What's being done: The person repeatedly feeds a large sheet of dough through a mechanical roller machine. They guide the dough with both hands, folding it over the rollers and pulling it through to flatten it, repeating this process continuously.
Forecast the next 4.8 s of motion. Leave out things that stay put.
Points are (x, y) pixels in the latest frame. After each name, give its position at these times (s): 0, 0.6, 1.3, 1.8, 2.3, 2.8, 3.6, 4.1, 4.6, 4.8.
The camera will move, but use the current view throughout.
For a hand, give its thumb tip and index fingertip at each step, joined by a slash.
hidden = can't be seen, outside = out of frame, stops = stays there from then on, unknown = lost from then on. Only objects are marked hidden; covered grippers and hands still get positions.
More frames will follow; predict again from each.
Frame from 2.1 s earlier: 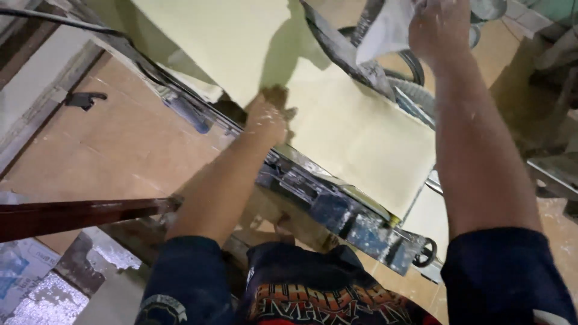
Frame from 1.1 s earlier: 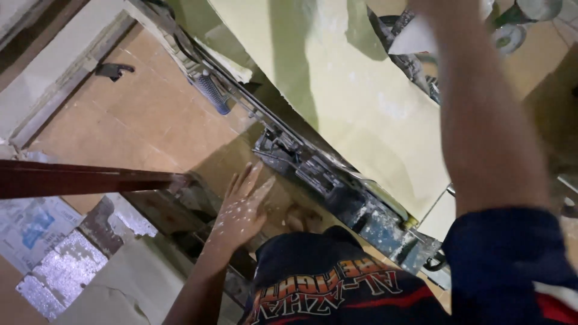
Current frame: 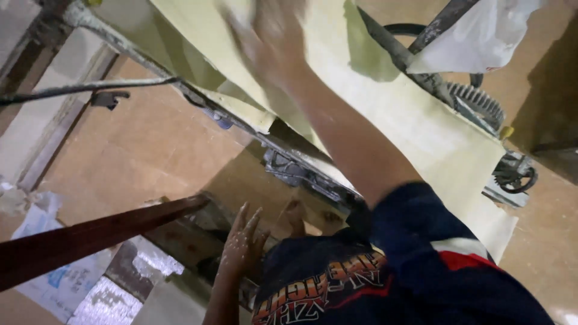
large pale yellow dough sheet: (349, 99) (337, 88) (331, 102) (340, 102) (324, 102) (386, 144) (396, 178) (369, 179) (422, 182) (408, 188)
left hand: (267, 233)/(262, 216) (274, 222)/(267, 201) (291, 225)/(285, 201) (285, 229)/(282, 217) (279, 224)/(278, 204) (431, 229)/(439, 205) (455, 198)/(446, 183) (446, 198)/(436, 184) (445, 211)/(461, 198) (415, 211)/(411, 207)

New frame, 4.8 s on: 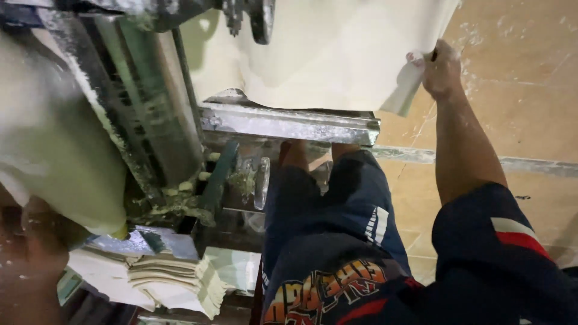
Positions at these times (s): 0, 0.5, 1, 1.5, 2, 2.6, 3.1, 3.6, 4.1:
large pale yellow dough sheet: (54, 135) (58, 136) (68, 146) (73, 151) (66, 146) (46, 146) (69, 141) (66, 147) (44, 136)
left hand: (44, 201)/(30, 198) (45, 204)/outside (53, 204)/(38, 207) (51, 220)/(47, 218) (60, 206)/(48, 230) (41, 200)/outside (40, 212)/(35, 222) (58, 213)/(54, 197) (28, 190)/outside
right hand: (413, 53)/(423, 51) (365, 24)/(375, 27) unknown

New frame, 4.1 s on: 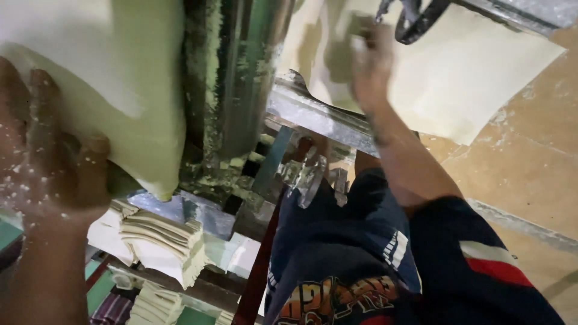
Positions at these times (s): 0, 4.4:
large pale yellow dough sheet: (104, 77) outside
left hand: (82, 134)/(45, 88) outside

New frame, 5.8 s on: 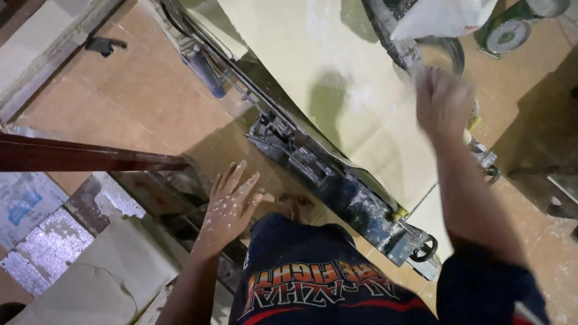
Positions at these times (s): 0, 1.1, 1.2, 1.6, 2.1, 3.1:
large pale yellow dough sheet: (352, 95) (312, 50) (305, 46) (312, 54) (311, 51) (396, 165)
left hand: (260, 196)/(258, 175) (223, 176)/(220, 175) (226, 171)/(225, 151) (234, 174)/(238, 152) (226, 178)/(228, 156) (396, 165)/(388, 152)
right hand: (416, 74)/(427, 93) outside (303, 59)/(334, 36) (315, 94)/(350, 58) outside (437, 193)/(438, 186)

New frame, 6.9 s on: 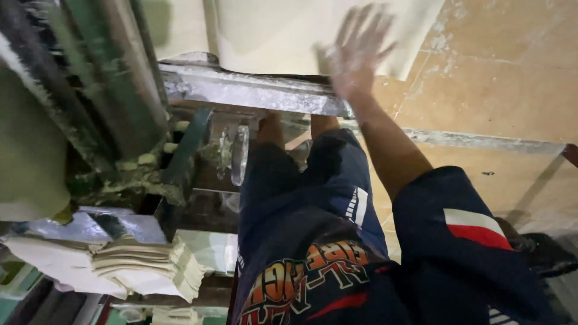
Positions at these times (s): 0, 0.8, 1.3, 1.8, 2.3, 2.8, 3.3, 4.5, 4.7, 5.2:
large pale yellow dough sheet: (32, 144) (6, 113) outside outside hidden hidden hidden hidden hidden hidden
right hand: (317, 43)/(356, 5) outside (258, 24)/outside (262, 18)/outside unknown

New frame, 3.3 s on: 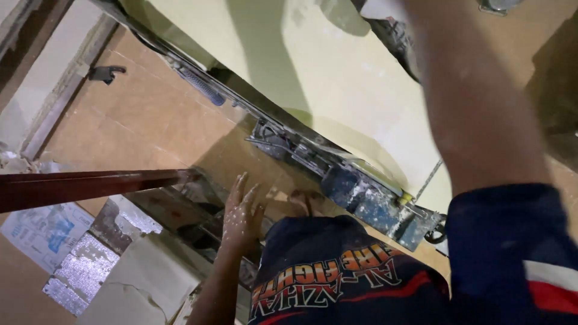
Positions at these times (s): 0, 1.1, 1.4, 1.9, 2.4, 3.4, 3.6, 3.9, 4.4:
large pale yellow dough sheet: (339, 81) (311, 32) (280, 25) (297, 32) (333, 65) (348, 103) (356, 103) (413, 143) (384, 146)
left hand: (264, 202)/(261, 184) (224, 181)/(218, 166) (226, 171)/(226, 160) (238, 167)/(233, 153) (245, 188)/(249, 187) (369, 164)/(375, 144) (377, 163)/(379, 143) (396, 156)/(385, 129) (383, 152)/(388, 131)

